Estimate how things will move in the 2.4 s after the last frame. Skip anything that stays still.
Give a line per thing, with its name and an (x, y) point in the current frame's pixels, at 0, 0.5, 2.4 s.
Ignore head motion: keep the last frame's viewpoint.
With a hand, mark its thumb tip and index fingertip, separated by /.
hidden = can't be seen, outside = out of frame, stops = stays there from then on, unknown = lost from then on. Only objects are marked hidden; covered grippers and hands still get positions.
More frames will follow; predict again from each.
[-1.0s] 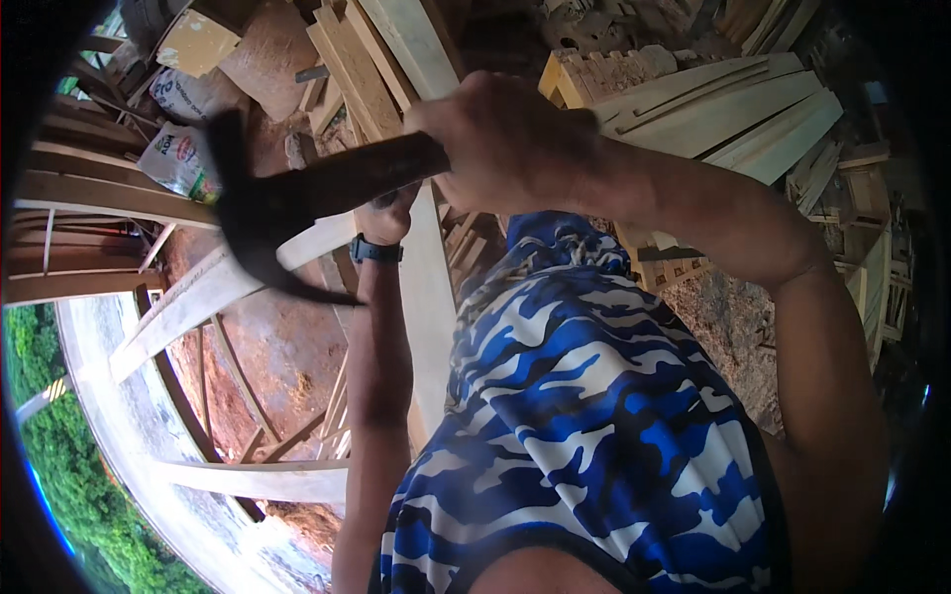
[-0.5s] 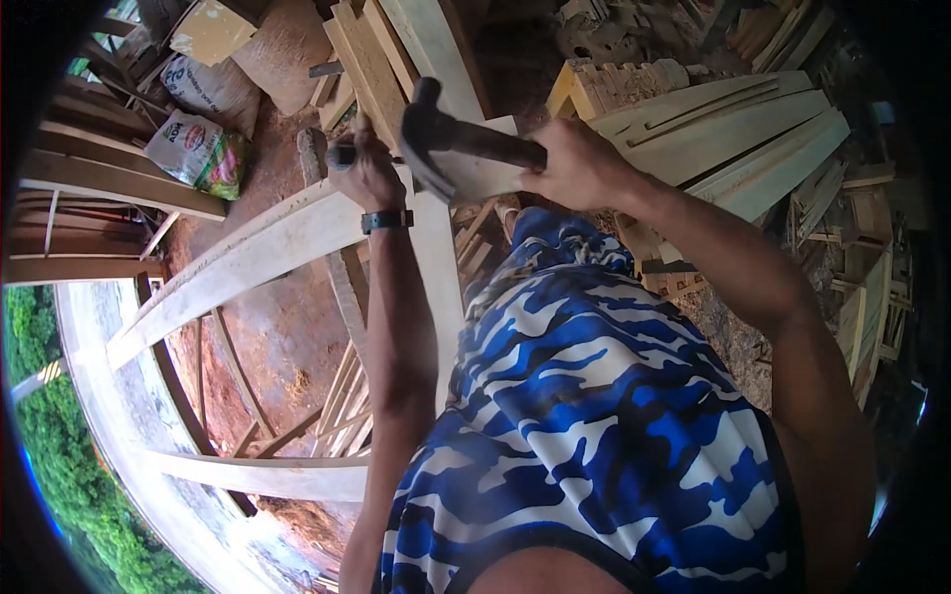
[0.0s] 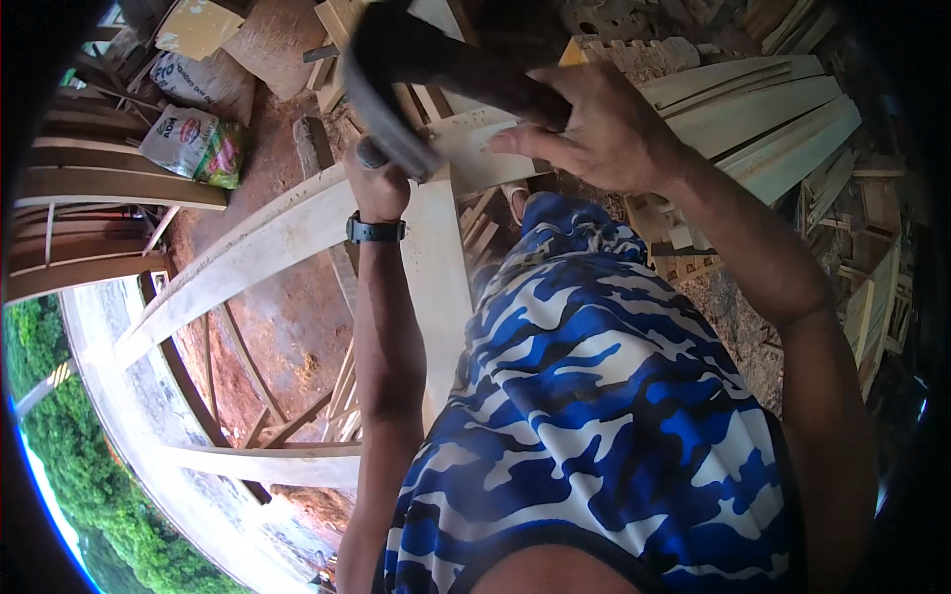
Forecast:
claw hammer with dark wooden handle: (464, 71) (348, 112) (513, 224)
chisel with dark green handle: (373, 154) (356, 168) (372, 207)
left hand: (411, 136)/(405, 147) (388, 149)/(389, 135) (363, 179)/(373, 187)
right hand: (503, 146)/(525, 112) (414, 147)/(427, 108) (545, 223)/(543, 203)

